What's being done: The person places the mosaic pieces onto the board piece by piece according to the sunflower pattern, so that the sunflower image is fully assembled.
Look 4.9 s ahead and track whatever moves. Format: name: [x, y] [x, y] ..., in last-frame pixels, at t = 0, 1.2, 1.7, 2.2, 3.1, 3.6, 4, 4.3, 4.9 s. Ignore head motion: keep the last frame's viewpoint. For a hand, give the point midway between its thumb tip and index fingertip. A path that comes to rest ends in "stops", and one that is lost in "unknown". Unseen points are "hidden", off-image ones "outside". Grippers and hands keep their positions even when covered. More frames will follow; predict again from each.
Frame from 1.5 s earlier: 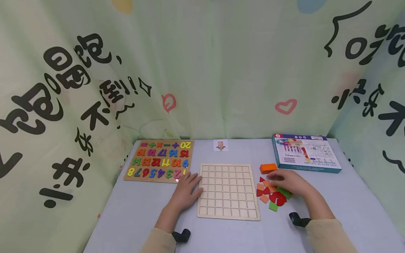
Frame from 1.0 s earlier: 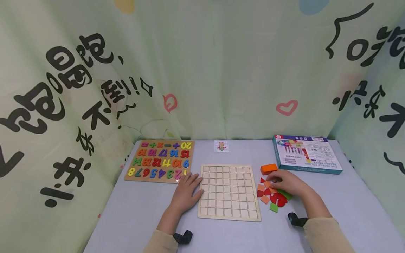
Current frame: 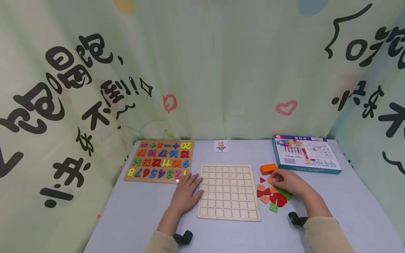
orange square tile: [271, 181] [246, 173] [234, 174] [233, 172] [225, 174] stops
right hand: [273, 181] [250, 173] [238, 174] [237, 172] [231, 173] [231, 173] [234, 171] [250, 171] [279, 182]

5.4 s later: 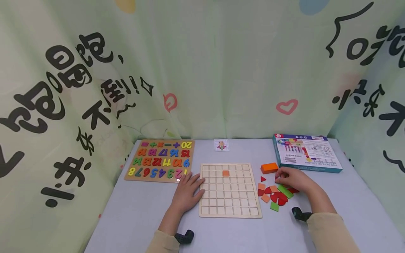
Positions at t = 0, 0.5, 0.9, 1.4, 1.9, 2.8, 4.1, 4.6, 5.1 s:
red triangle tile: [277, 181] [276, 178] [277, 177] [273, 173] [241, 168] [220, 172] stops
right hand: [278, 179] [278, 179] [279, 179] [275, 174] [246, 169] [225, 172] [225, 173] [227, 170] [249, 169]

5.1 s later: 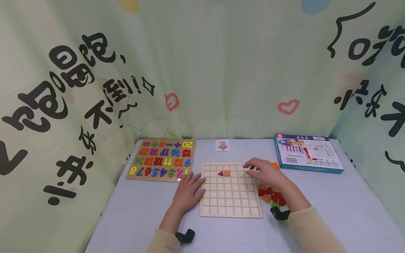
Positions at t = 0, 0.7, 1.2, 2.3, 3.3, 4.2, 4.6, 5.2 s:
red triangle tile: [264, 179] [264, 179] [264, 179] [265, 180] [251, 170] [234, 173] stops
right hand: [249, 169] [285, 177] [270, 179] [267, 180] [256, 170] [237, 172] stops

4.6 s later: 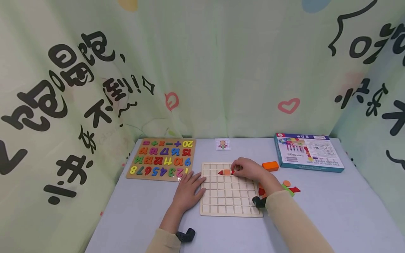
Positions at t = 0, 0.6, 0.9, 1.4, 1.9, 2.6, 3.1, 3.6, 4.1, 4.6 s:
right hand: [237, 171] [236, 170] [238, 170] [238, 171] [249, 166] [277, 180] stops

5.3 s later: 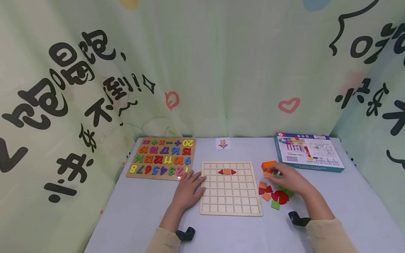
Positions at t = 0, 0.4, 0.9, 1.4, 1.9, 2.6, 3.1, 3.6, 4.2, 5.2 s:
orange square tile: [267, 174] [251, 177] [235, 176] [224, 176] [221, 177] stops
right hand: [270, 175] [254, 176] [239, 175] [228, 176] [226, 177] [224, 176] [224, 177] [244, 173] [283, 176] [288, 180]

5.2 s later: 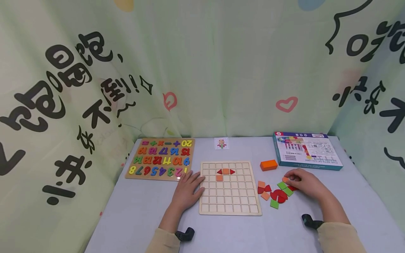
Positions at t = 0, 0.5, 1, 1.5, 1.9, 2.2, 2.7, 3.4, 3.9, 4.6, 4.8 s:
orange round tile: [285, 180] [285, 179] [285, 177] [280, 174] [269, 172] [256, 173] [238, 175] [228, 177] stops
right hand: [287, 179] [287, 179] [287, 178] [283, 175] [273, 173] [260, 173] [242, 175] [232, 177] stops

